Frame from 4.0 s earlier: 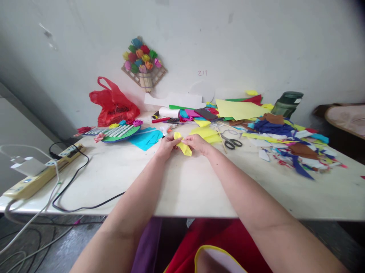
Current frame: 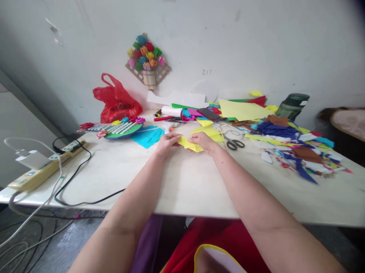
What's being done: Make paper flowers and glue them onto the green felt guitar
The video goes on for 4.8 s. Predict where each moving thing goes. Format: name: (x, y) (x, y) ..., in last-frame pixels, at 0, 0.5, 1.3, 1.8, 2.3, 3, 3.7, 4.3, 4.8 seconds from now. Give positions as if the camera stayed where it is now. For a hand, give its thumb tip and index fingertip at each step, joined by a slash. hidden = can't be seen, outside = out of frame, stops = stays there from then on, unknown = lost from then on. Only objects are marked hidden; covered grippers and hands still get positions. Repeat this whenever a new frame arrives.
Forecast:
pleated yellow paper strip: (188, 144) (188, 144) (188, 144) (187, 144) (184, 139) stops

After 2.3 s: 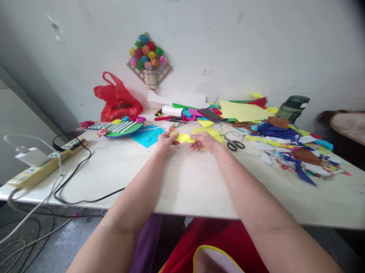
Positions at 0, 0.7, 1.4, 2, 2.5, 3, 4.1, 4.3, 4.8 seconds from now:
left hand: (181, 133)/(177, 136) (182, 135)/(179, 136) (177, 131)/(180, 137) (183, 141)/(181, 140) (182, 140)/(181, 138) (181, 140)/(180, 137) (177, 137)/(180, 137) (179, 140)/(181, 137) (180, 141)/(181, 137)

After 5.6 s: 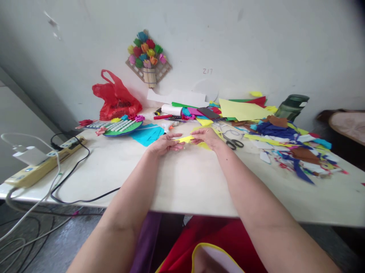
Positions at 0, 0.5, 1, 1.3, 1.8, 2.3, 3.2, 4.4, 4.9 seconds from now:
left hand: (178, 142)/(182, 135) (185, 137)/(182, 144) (187, 139)/(179, 146) (185, 138)/(179, 145) (187, 140)/(180, 146) (185, 137)/(181, 143) (187, 138)/(183, 143) (186, 138)/(184, 145) (189, 140)/(184, 145)
right hand: (190, 137)/(191, 135) (189, 140)/(188, 138) (190, 131)/(187, 137) (190, 132)/(190, 138) (187, 136)/(192, 139) (186, 130)/(187, 142) (185, 133)/(189, 141) (189, 133)/(194, 137) (185, 135)/(190, 140)

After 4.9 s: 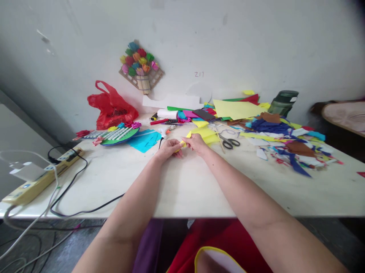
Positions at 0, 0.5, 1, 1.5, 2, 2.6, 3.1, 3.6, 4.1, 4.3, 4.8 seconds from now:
pleated yellow paper strip: (184, 143) (184, 142) (186, 141) (188, 138) (189, 136) (184, 142) (185, 142) (186, 139) (188, 139) (188, 138) (179, 136)
left hand: (185, 143)/(181, 148) (185, 143)/(181, 147) (185, 144)/(181, 150) (184, 140)/(178, 152) (177, 135)/(172, 149) (182, 142)/(179, 139) (183, 143)/(179, 141) (183, 144)/(181, 142) (183, 144)/(183, 143) (182, 144)/(182, 142) (174, 142)/(176, 139)
right hand: (182, 138)/(186, 143) (182, 136)/(187, 141) (187, 131)/(192, 138) (190, 130)/(194, 136) (196, 126)/(202, 132) (186, 130)/(190, 138) (185, 134)/(191, 140) (189, 131)/(195, 136) (194, 129)/(196, 134) (196, 128)/(197, 133) (206, 127)/(205, 130)

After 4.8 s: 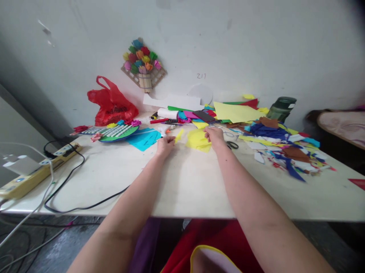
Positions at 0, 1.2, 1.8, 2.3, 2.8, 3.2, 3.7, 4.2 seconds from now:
yellow tissue paper square: (198, 140) (198, 139) (199, 139) (202, 137) (200, 137) (200, 140) (197, 146) (198, 151)
left hand: (174, 142)/(176, 139) (185, 145)/(184, 140) (186, 145)/(185, 140) (185, 146)/(182, 138) (173, 129)/(178, 133) (186, 126)/(189, 131) (192, 140)/(192, 139) (192, 143)/(193, 144)
right hand: (206, 128)/(205, 131) (207, 134)/(203, 132) (205, 129)/(203, 128) (206, 124)/(205, 123) (209, 120)/(206, 128) (206, 123)/(204, 131) (201, 127)/(198, 129) (197, 142)/(198, 142)

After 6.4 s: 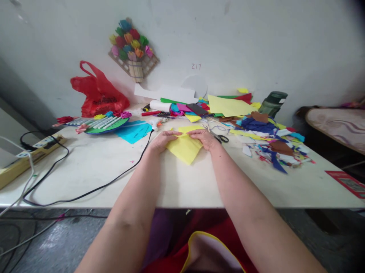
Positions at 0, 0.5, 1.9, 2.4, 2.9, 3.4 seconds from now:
right hand: (190, 137)/(188, 134) (191, 137)/(188, 133) (191, 128)/(190, 133) (187, 135)/(191, 138) (186, 133)/(192, 138) (184, 136)/(192, 140)

